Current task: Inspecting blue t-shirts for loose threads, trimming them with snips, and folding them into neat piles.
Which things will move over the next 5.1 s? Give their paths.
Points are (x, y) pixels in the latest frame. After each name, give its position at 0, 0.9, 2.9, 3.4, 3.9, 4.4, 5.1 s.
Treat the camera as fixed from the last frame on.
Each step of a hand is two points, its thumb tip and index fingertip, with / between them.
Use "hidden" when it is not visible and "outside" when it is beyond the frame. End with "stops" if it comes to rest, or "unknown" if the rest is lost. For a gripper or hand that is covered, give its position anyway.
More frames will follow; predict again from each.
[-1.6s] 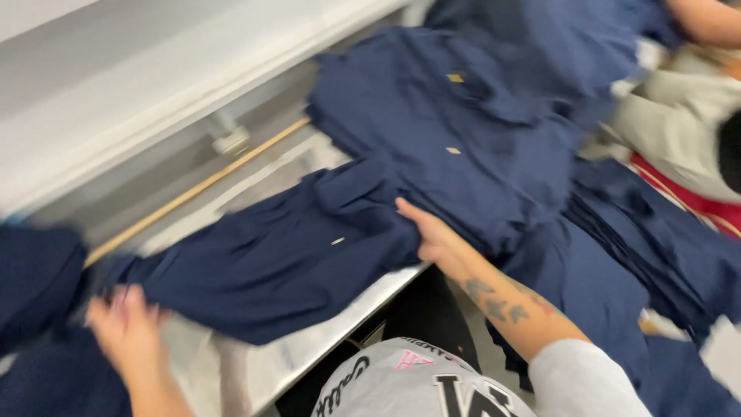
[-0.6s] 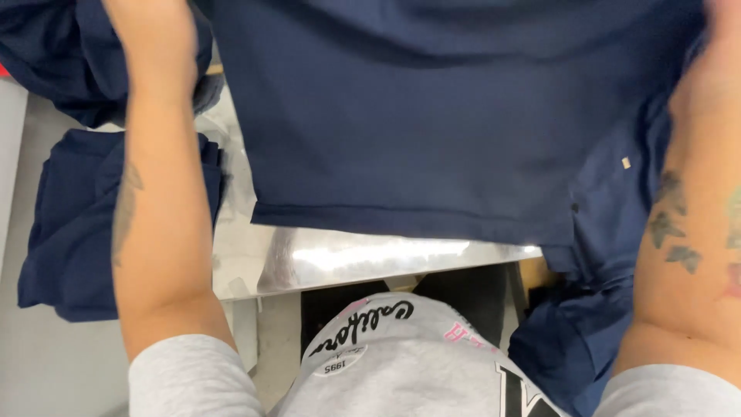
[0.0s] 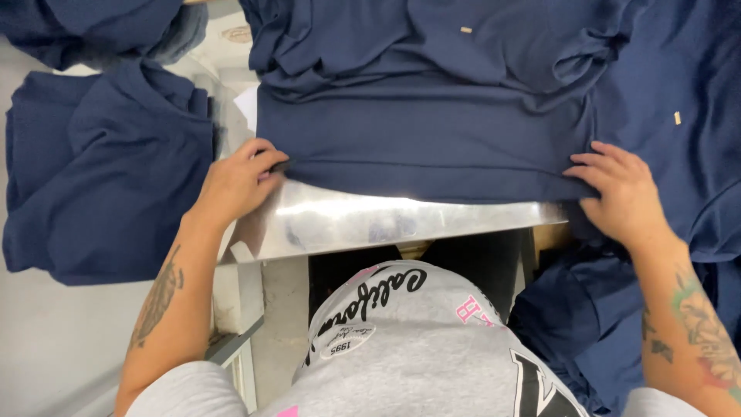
navy blue t-shirt: (428, 98) (429, 93) outside (387, 138) (381, 134) stops
black thread snips: (278, 168) (264, 147) hidden hidden (437, 110) hidden hidden
left hand: (278, 177)/(283, 158) (256, 154)/(265, 135) (97, 9)/outside (312, 107)/(321, 90) (426, 110)/(439, 93) (398, 80)/(409, 73) (364, 137)/(367, 132)
right hand: (587, 193)/(568, 172) (559, 197)/(569, 182) outside (517, 126)/(572, 95) (574, 118)/(605, 108) (516, 154)/(533, 134) (453, 136)/(453, 111)

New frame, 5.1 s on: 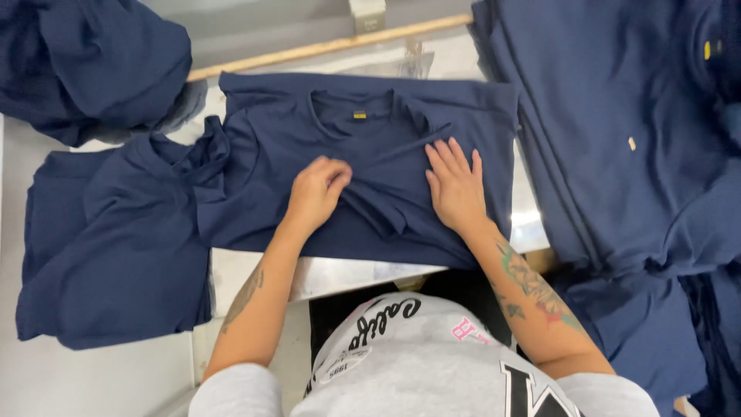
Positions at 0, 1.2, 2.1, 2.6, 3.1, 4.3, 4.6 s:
navy blue t-shirt: (368, 174) (319, 175) (379, 169) (385, 177) (374, 171) (369, 176) (376, 181)
black thread snips: hidden (183, 180) (321, 134) (304, 170) (285, 208) (284, 227) (318, 230)
left hand: (350, 180)/(353, 175) (194, 180)/(185, 177) (315, 136)/(312, 135) (327, 175)/(324, 171) (308, 212)/(304, 210) (303, 224)/(287, 203) (307, 241)/(313, 222)
right hand: (430, 171)/(428, 149) (320, 187)/(311, 152) (368, 227)/(370, 199) (395, 208)/(389, 201) (376, 189)/(374, 180) (333, 216)/(334, 220) (334, 215)/(333, 219)

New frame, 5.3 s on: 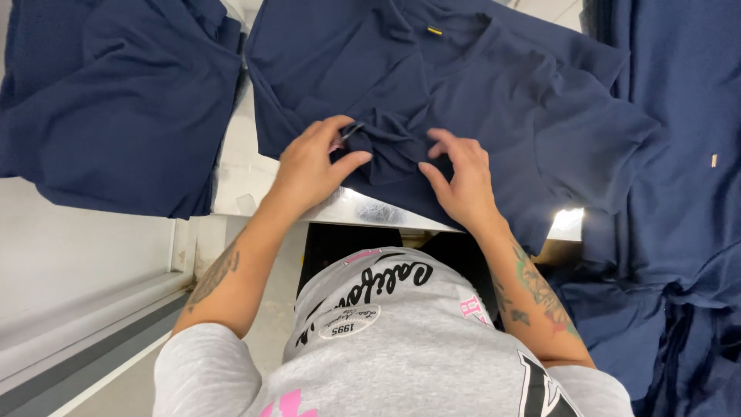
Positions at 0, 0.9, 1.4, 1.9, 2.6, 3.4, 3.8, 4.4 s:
navy blue t-shirt: (446, 110) (456, 110) (483, 101) (435, 123) (416, 130) (419, 133) stops
black thread snips: (350, 130) (215, 73) hidden hidden (383, 38) (385, 31) (357, 16) outside
left hand: (365, 157)/(351, 122) (239, 74)/(217, 76) unknown
right hand: (421, 163)/(430, 139) (539, 196)/(559, 197) (532, 194)/(545, 205) (570, 202)/(590, 198) (489, 93)/(497, 82) (501, 107)/(508, 88) (508, 111)/(516, 87) (507, 72)/(516, 60)

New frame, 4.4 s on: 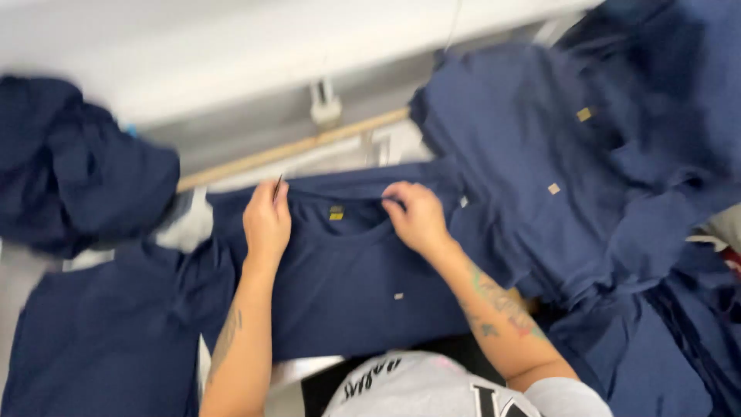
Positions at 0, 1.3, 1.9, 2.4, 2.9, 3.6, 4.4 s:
navy blue t-shirt: (347, 266) (422, 243) (412, 172) (504, 86) (553, 172) stops
navy blue t-shirt: (625, 365) (625, 365) (625, 365) (625, 365) (625, 365) (623, 380) outside
black thread snips: (278, 189) hidden hidden hidden hidden (316, 220) hidden
right hand: (383, 202)/(384, 195) (462, 323)/(454, 327) (468, 157)/(426, 173) outside/(704, 131) (622, 334)/(606, 330) (544, 337)/(548, 332) (608, 366)/(614, 355)

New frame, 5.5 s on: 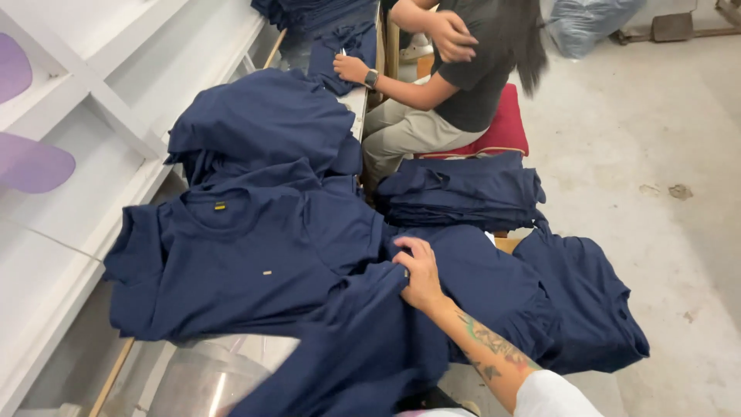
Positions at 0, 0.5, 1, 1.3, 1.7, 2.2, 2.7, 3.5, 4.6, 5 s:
navy blue t-shirt: (359, 353) outside outside outside outside outside outside outside outside outside
right hand: (388, 268)/(397, 266) (156, 396)/(139, 381) (281, 387)/(303, 357) (244, 341)/(236, 339) (233, 350)/(258, 314) (219, 404)/(225, 387) (233, 402)/(222, 392) (160, 211)/(190, 213) (258, 337)/(262, 322) (272, 326)/(266, 319)

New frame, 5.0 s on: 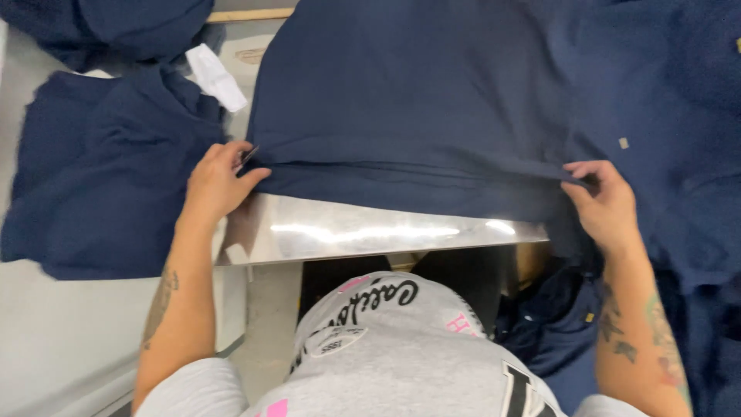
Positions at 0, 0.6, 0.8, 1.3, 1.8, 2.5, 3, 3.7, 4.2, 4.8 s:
navy blue t-shirt: (411, 110) (400, 95) (391, 91) (402, 105) (377, 95) (383, 113) (366, 122) (381, 125) (380, 116) (366, 118)
black thread snips: (247, 156) (221, 119) (235, 136) (322, 167) (415, 199) (412, 173) (381, 184) (385, 222) (339, 160) (407, 157)
left hand: (266, 167)/(249, 144) (234, 129)/(223, 119) (238, 145)/(227, 137) (283, 161)/(281, 146) (411, 198)/(417, 188) (408, 191)/(405, 169) (379, 195)/(381, 187) (393, 236)/(388, 241) (369, 174)/(370, 173) (434, 166)/(428, 165)
right hand: (567, 179)/(577, 172) (579, 183)/(583, 159) (551, 187)/(560, 166) (499, 214)/(499, 197) (390, 219)/(398, 218) (376, 247)/(387, 245) (438, 156)/(432, 150) (583, 91)/(581, 78) (548, 126)/(516, 119) (440, 170)/(446, 155)

